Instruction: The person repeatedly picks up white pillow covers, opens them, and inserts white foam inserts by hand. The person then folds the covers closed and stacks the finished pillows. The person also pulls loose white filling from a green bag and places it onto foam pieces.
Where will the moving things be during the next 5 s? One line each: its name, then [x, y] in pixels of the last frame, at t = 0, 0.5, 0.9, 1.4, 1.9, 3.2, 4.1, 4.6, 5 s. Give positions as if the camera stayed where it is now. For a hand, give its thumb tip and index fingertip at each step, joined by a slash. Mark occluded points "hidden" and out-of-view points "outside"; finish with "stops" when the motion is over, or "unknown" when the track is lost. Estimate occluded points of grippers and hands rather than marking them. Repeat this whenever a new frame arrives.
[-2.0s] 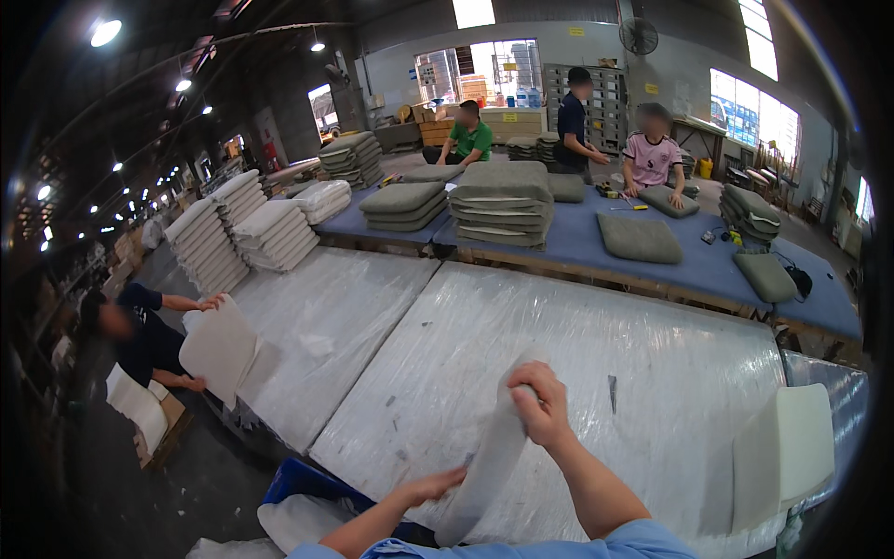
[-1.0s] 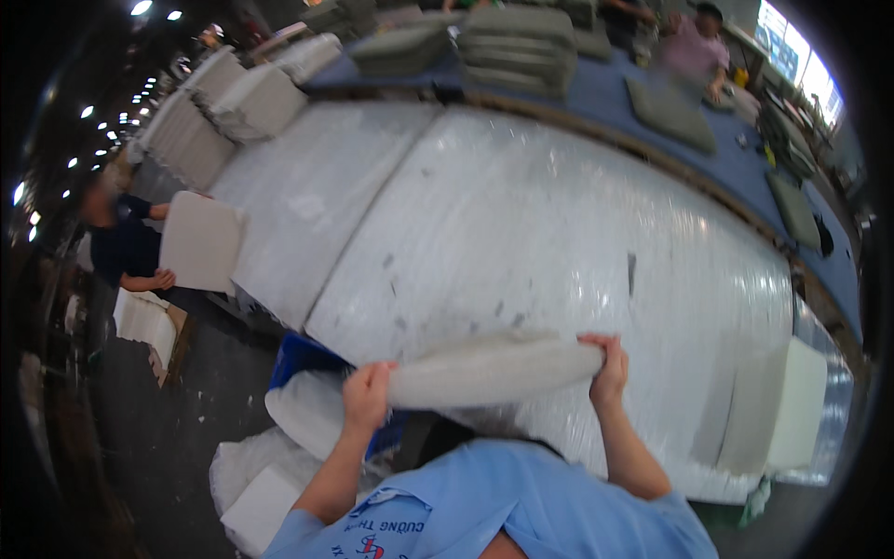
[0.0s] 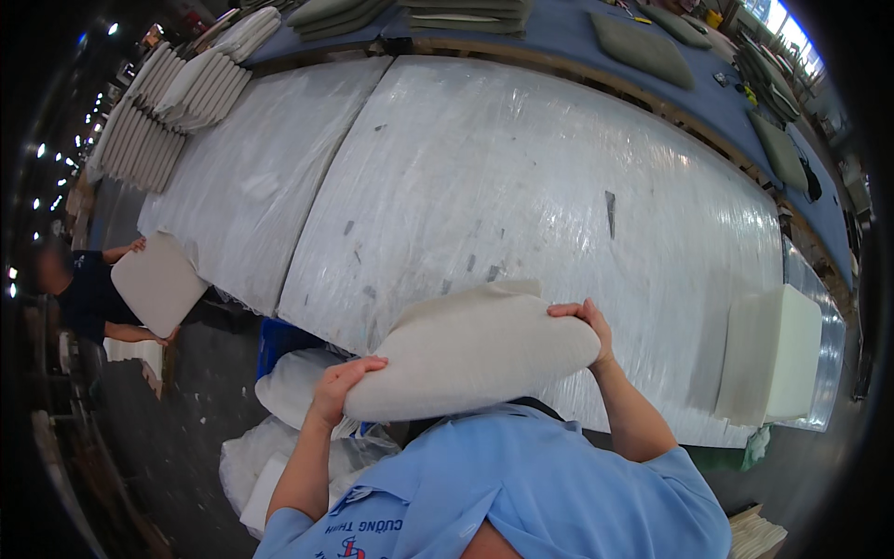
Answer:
white fabric-covered cushion: [472, 355] [483, 375] [484, 377] [475, 374] [480, 359] [466, 390] [474, 384] stops
left hand: [362, 369]/[382, 369] [427, 350]/[425, 328] [433, 311]/[428, 304] [445, 309]/[440, 306] [450, 304]/[452, 306] [413, 321]/[411, 321] stops
right hand: [587, 295]/[552, 313] [521, 331]/[523, 313] [508, 318]/[510, 294] [484, 301]/[489, 294] [485, 293]/[495, 299] [502, 284]/[509, 287] [516, 273]/[521, 278] stops

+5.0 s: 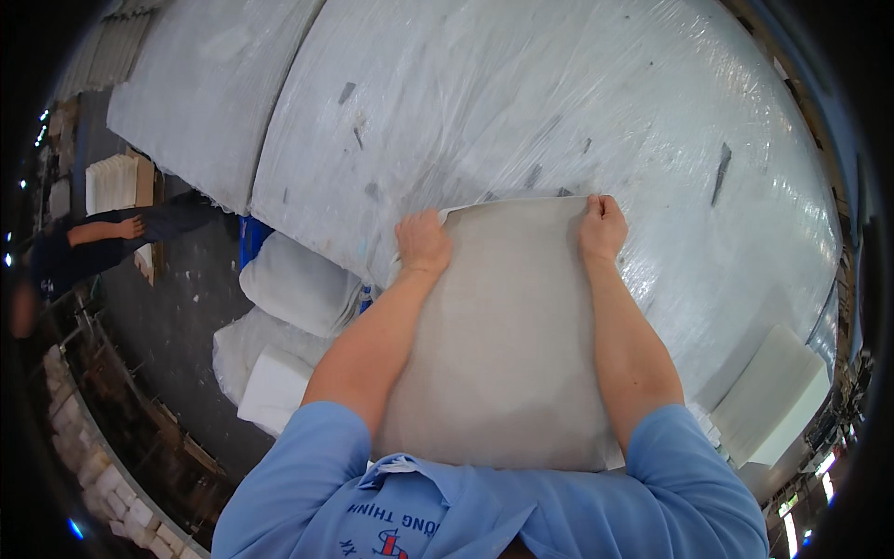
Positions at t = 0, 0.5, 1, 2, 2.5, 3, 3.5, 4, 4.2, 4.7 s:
white fabric-covered cushion: [503, 338] [514, 341] [536, 363] [531, 347] [429, 352] [388, 353] [497, 334] [567, 336] [586, 342] [637, 424]
left hand: [436, 226]/[436, 223] [388, 307]/[396, 288] [354, 360]/[357, 330] [333, 345]/[340, 328] [216, 295]/[227, 283] [225, 331]/[236, 317] [379, 330]/[391, 290] [503, 465]/[469, 373] [542, 479]/[501, 382] [616, 469]/[623, 371]
right hand: [593, 198]/[593, 204] [653, 316]/[645, 300] [722, 321]/[676, 304] [721, 310]/[668, 285] [569, 498]/[568, 425] [534, 374]/[528, 333] [666, 343]/[636, 317] [633, 361]/[602, 352] [633, 354]/[602, 346] [690, 400]/[662, 331]

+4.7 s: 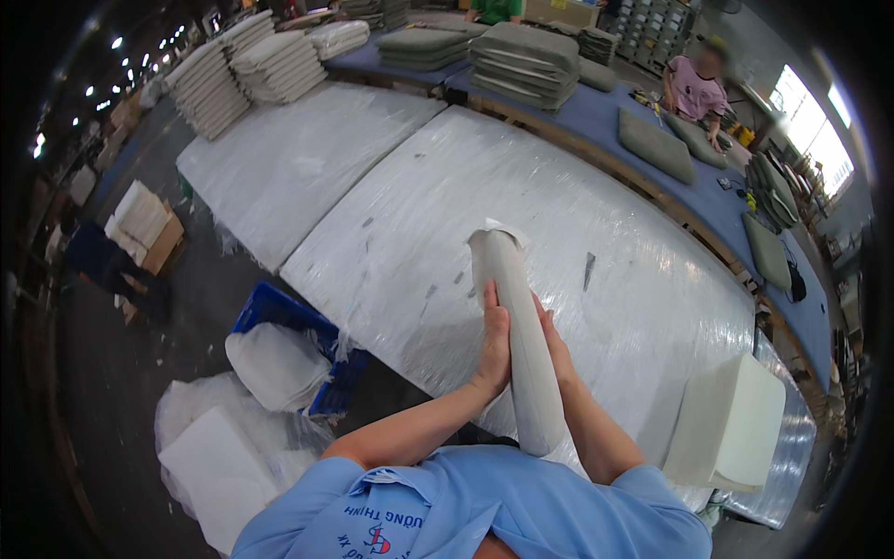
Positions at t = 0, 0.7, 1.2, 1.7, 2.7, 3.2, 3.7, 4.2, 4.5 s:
white fabric-covered cushion: [522, 340] [498, 315] [479, 313] [482, 336] [370, 540] outside outside outside outside
left hand: [495, 306]/[491, 281] [479, 274]/[470, 250] [455, 254]/[457, 237] [507, 255]/[467, 216] [382, 558]/[373, 548] outside outside outside outside
right hand: [550, 311]/[525, 295] [520, 249]/[503, 243] [504, 227]/[485, 229] [501, 254]/[499, 247] [279, 502]/[280, 478] outside outside outside outside

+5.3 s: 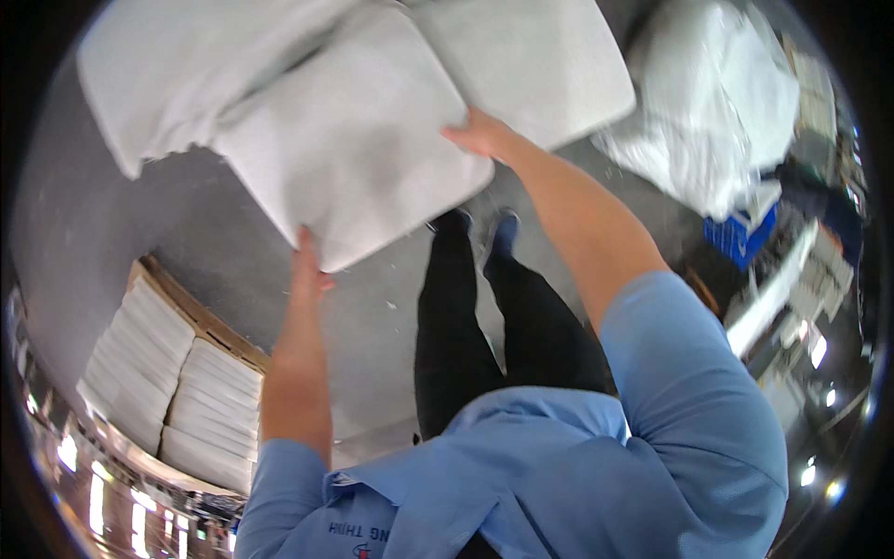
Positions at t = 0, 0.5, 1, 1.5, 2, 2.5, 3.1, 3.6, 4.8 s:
left hand: [306, 225]/[307, 246] [302, 232]/[303, 243] [316, 238]/[309, 255] [424, 286]/[398, 274] [416, 281]/[394, 276] [620, 261]/[600, 248] [683, 319]/[676, 310] [663, 428]/[661, 419] [625, 468]/[616, 456]
right hand: [437, 135]/[461, 119] [454, 153]/[473, 134] [459, 159]/[477, 141] [521, 258]/[521, 245] [623, 348]/[616, 344] [526, 391]/[514, 389] [580, 417]/[572, 412] [543, 484]/[538, 474] [577, 523]/[569, 526]

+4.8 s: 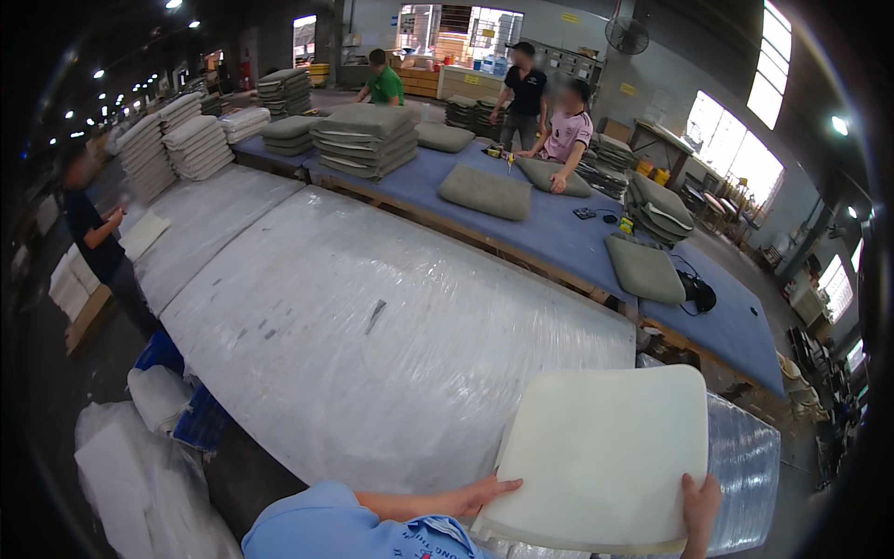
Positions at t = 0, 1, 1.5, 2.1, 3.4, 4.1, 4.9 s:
white foam pad: [601, 454] [358, 413] [372, 428] [382, 429] stops
left hand: [527, 481]/[523, 471] [296, 404]/[301, 390] [299, 431]/[303, 424] [281, 434]/[287, 429] [363, 534]/[351, 516] [470, 548]/[466, 534] outside
right hand: [689, 481]/[699, 485] [422, 468]/[438, 476] [404, 501]/[420, 506] outside outside outside outside

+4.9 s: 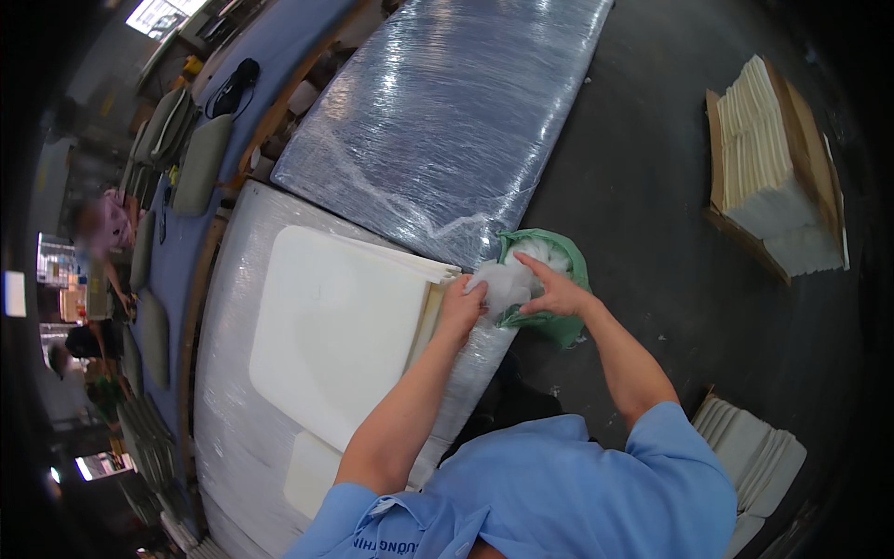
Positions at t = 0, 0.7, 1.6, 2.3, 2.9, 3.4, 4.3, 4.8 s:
tuft of white filling: [500, 286] [457, 294] [450, 320] [392, 386] [538, 284] [531, 274] [560, 252] [528, 281]
left hand: [488, 282]/[486, 274] [446, 302]/[460, 281] [429, 322]/[444, 308] [369, 386]/[382, 371] [444, 383]/[445, 365] [526, 296]/[519, 283] [537, 298]/[530, 284] [525, 273]/[515, 258]
right hand: [517, 297]/[511, 254] [529, 293]/[521, 269] [499, 302]/[496, 275] [475, 387]/[474, 384] [546, 297]/[567, 261] [529, 308]/[524, 298] [568, 232]/[556, 232] [533, 258]/[527, 261]

